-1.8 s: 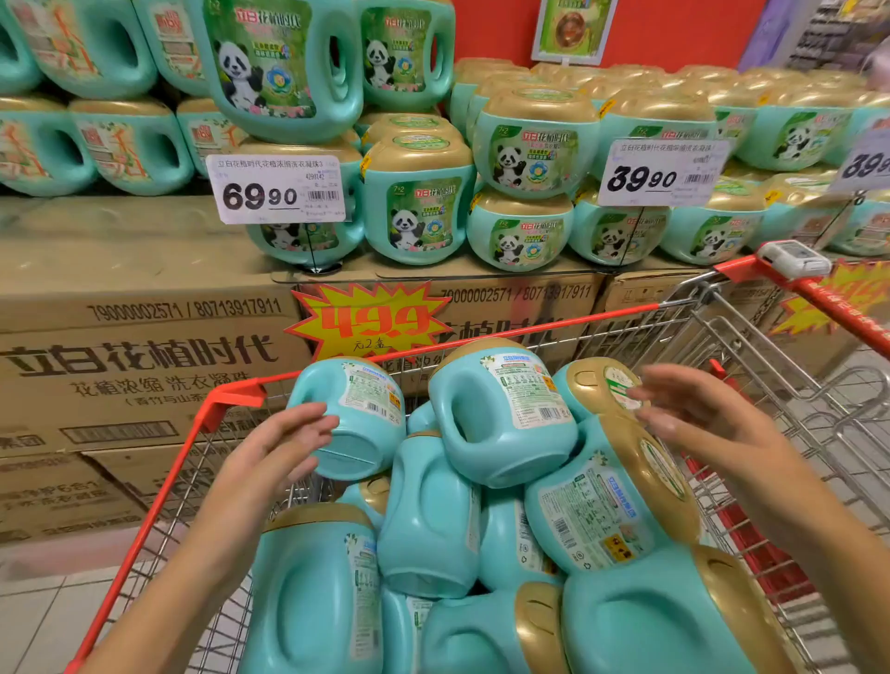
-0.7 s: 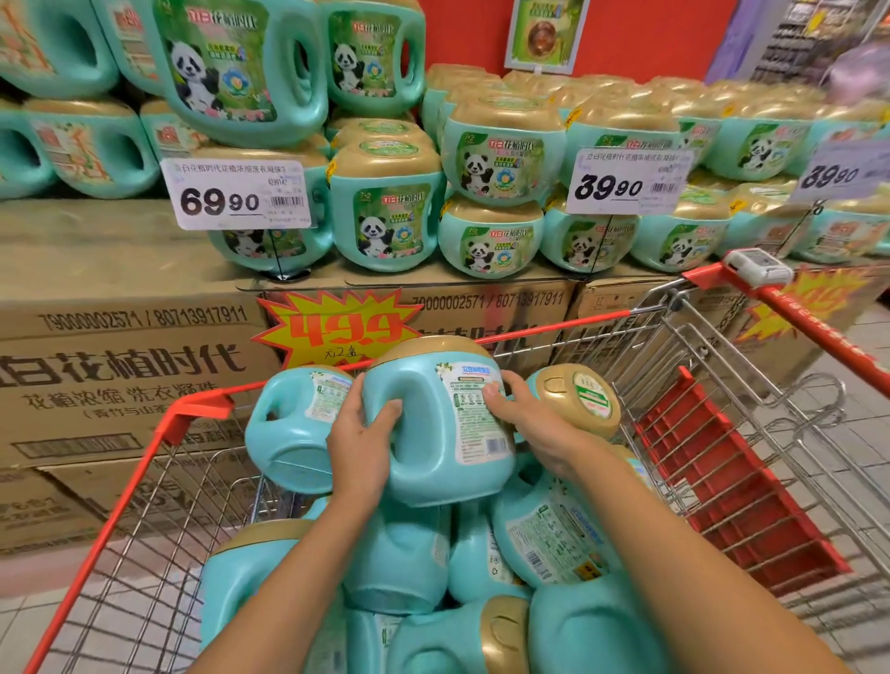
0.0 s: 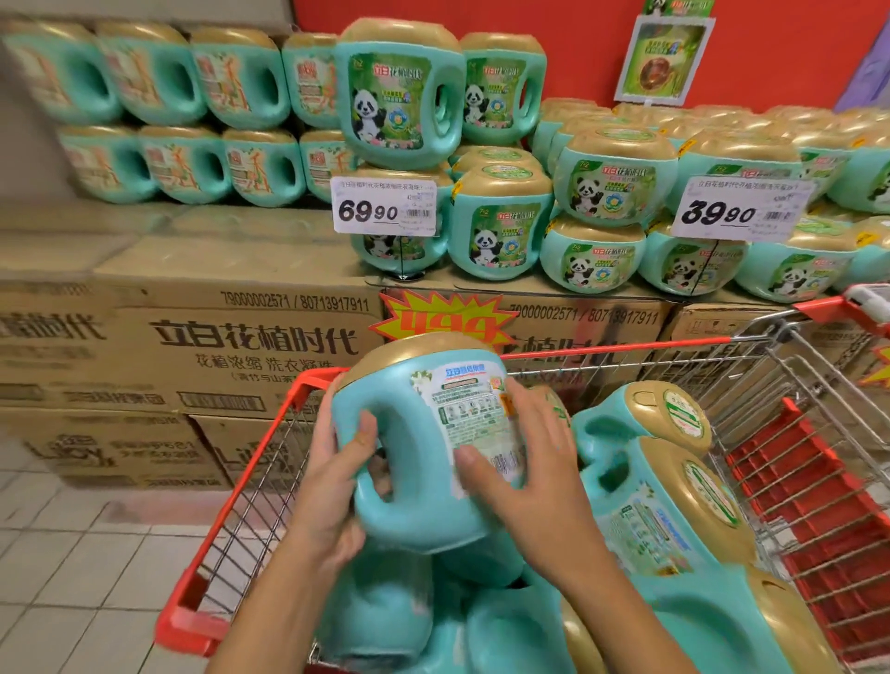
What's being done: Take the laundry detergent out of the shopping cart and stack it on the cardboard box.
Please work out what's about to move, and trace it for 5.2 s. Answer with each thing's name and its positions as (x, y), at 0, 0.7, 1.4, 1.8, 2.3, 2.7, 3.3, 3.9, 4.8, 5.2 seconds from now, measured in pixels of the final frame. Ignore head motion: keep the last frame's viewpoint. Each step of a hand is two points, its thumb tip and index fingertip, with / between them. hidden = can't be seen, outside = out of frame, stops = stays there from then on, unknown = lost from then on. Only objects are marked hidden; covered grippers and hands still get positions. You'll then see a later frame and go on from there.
teal detergent jug with gold lid: (428, 442) (461, 438) (342, 486) (101, 472) (81, 340) (134, 234) (249, 208) (327, 191) (348, 194) (348, 194)
left hand: (378, 416)/(371, 376) (427, 464)/(426, 393) (257, 465)/(256, 419) outside outside (53, 213)/(64, 181) (209, 205)/(202, 185) (298, 204)/(278, 181) (261, 211)/(261, 198) (308, 312)/(309, 299)
right hand: (452, 451)/(499, 376) (512, 452)/(498, 408) (394, 436)/(409, 431) (124, 422)/(162, 420) (54, 316)/(114, 297) (97, 219)/(154, 191) (229, 209)/(262, 179) (317, 188)/(351, 188) (296, 246)/(290, 231) (338, 367)/(335, 349)

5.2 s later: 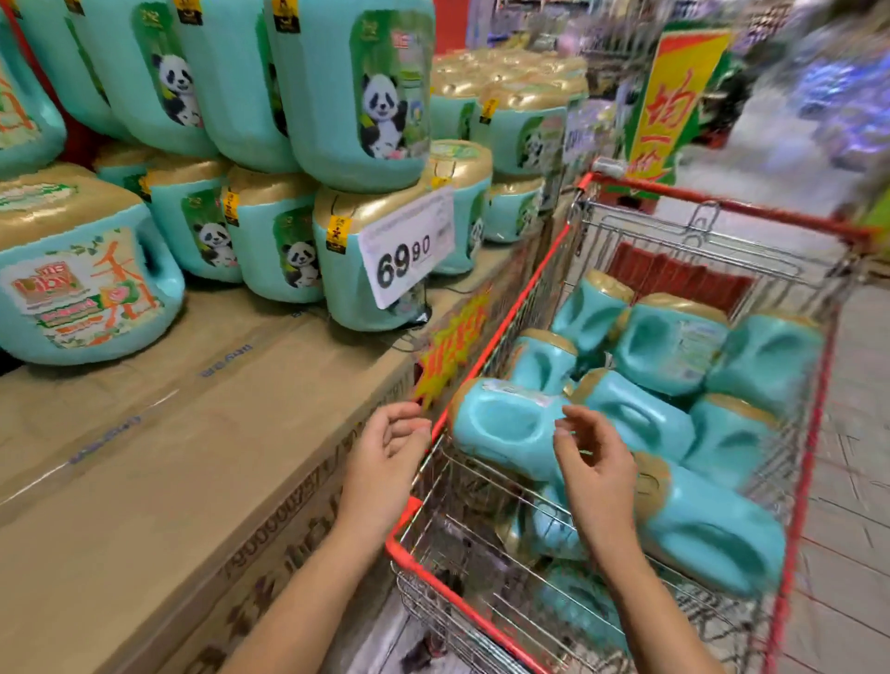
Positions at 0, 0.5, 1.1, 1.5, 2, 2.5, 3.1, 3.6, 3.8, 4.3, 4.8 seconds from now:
teal detergent jug with gold lid: (510, 428) (500, 425) (520, 417) (521, 418) (381, 421) outside hidden hidden hidden hidden hidden
left hand: (425, 431)/(427, 412) (480, 457)/(458, 409) (502, 402)/(470, 389) (499, 382)/(467, 371) (264, 415)/(249, 382) unknown
right hand: (551, 432)/(557, 413) (503, 465)/(522, 410) (582, 398)/(563, 407) (592, 386)/(580, 384) (455, 334)/(457, 381) outside unknown

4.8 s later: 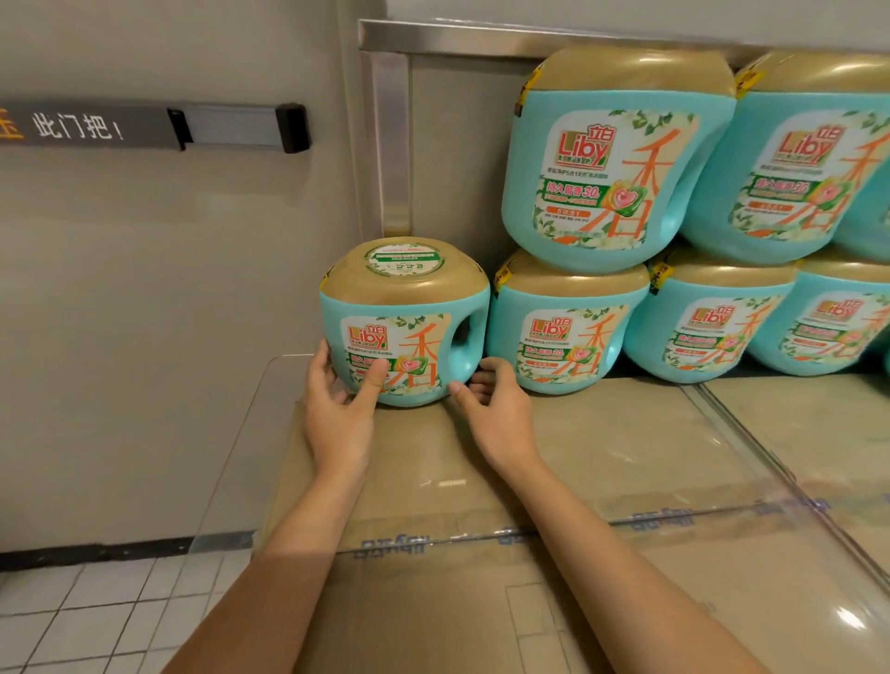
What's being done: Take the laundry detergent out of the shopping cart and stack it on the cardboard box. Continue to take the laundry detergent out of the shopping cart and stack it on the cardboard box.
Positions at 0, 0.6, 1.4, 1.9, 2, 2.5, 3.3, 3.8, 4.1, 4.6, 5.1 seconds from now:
teal detergent jug with gold lid: hidden hidden hidden outside outside hidden outside outside outside outside (403, 290)
left hand: (386, 363)/(327, 341) (619, 580)/(635, 568) outside outside outside outside outside outside unknown
right hand: (450, 384)/(473, 364) (854, 633)/(868, 628) unknown

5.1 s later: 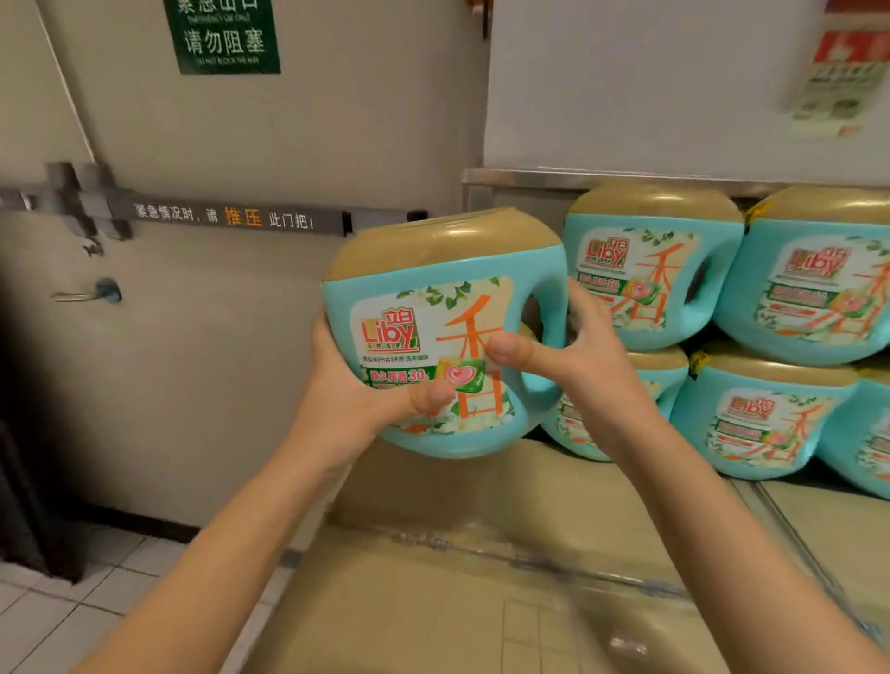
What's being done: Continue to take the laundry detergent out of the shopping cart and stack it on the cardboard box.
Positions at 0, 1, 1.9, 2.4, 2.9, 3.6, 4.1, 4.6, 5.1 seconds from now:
teal detergent jug with gold lid: (448, 333) (478, 265) (490, 275) stops
left hand: (459, 396)/(378, 299) (466, 285)/(427, 230) (444, 319)/(418, 284) outside unknown
right hand: (489, 337)/(513, 276) (495, 293)/(537, 264) (550, 377)/(552, 356) outside unknown

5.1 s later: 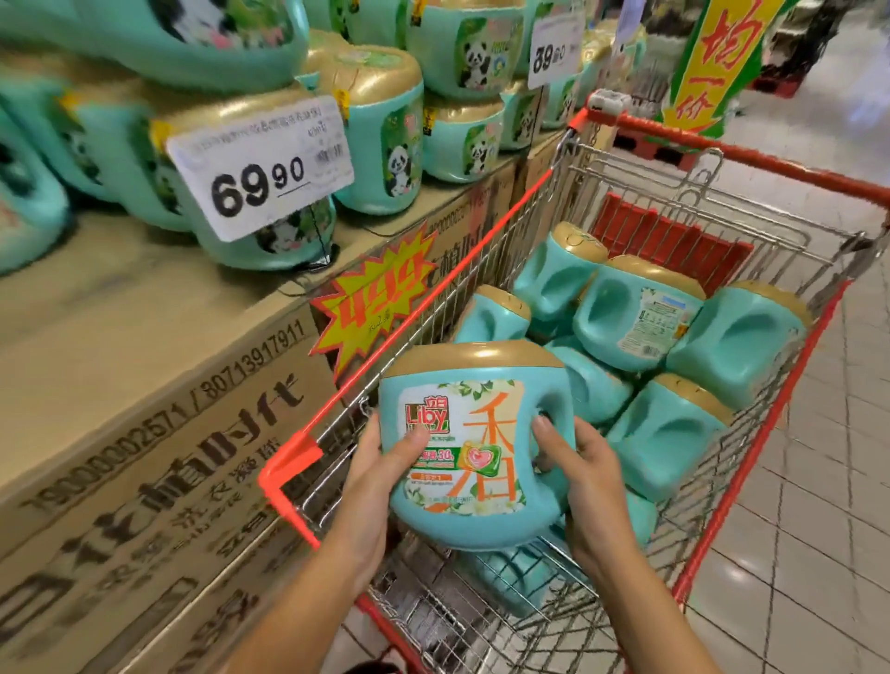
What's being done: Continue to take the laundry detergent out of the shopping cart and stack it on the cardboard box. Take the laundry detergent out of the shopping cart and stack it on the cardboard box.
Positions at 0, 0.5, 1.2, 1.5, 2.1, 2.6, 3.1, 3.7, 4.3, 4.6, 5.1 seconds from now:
teal detergent jug with gold lid: (477, 445) (38, 517) outside outside outside outside stops
teal detergent jug with gold lid: (491, 320) (491, 320) (491, 320) (491, 320) (491, 320) (491, 320) (491, 320) (491, 320) (488, 325) (494, 352) (464, 381)
left hand: (436, 445)/(419, 400) outside outside outside outside outside (14, 420)/(5, 408) (410, 362)/(414, 350) (416, 381)/(418, 371) (445, 339)/(441, 318) (449, 357)/(444, 316)
right hand: (535, 426)/(524, 424) (142, 497)/(176, 423) outside outside outside outside (242, 410)/(230, 400) (500, 367)/(510, 357) (504, 318)/(502, 328) (538, 333)/(549, 363) (549, 372)/(534, 380)

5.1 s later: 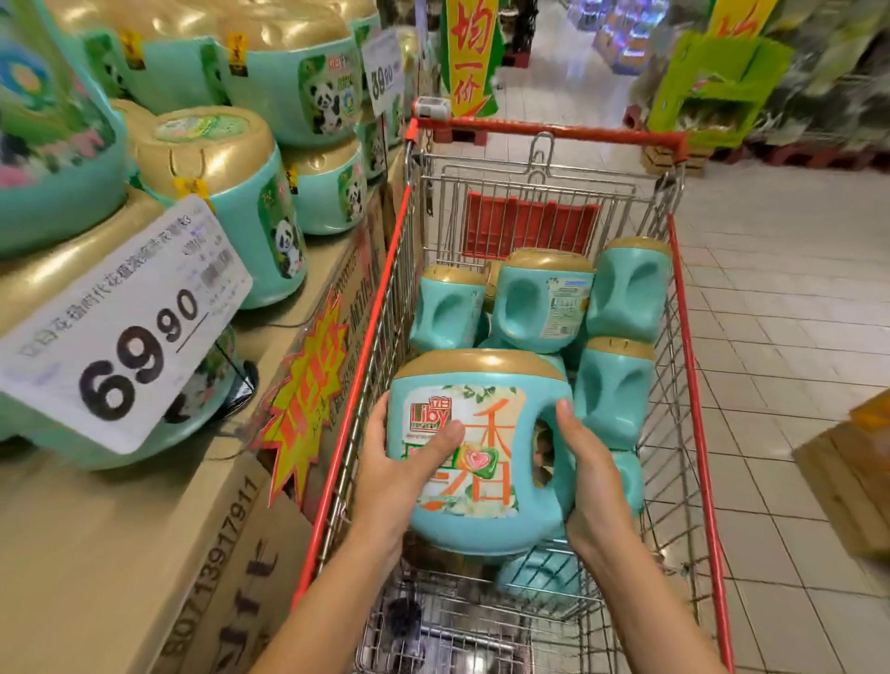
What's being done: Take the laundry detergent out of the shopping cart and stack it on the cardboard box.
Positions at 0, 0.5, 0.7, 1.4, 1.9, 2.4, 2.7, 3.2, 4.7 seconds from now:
teal detergent jug with gold lid: (480, 452) (368, 572) outside hidden hidden hidden hidden hidden hidden
left hand: (464, 441)/(414, 390) (336, 594)/(245, 521) outside unknown
right hand: (555, 402)/(531, 411) (444, 438)/(409, 455) (314, 558)/(280, 584) unknown

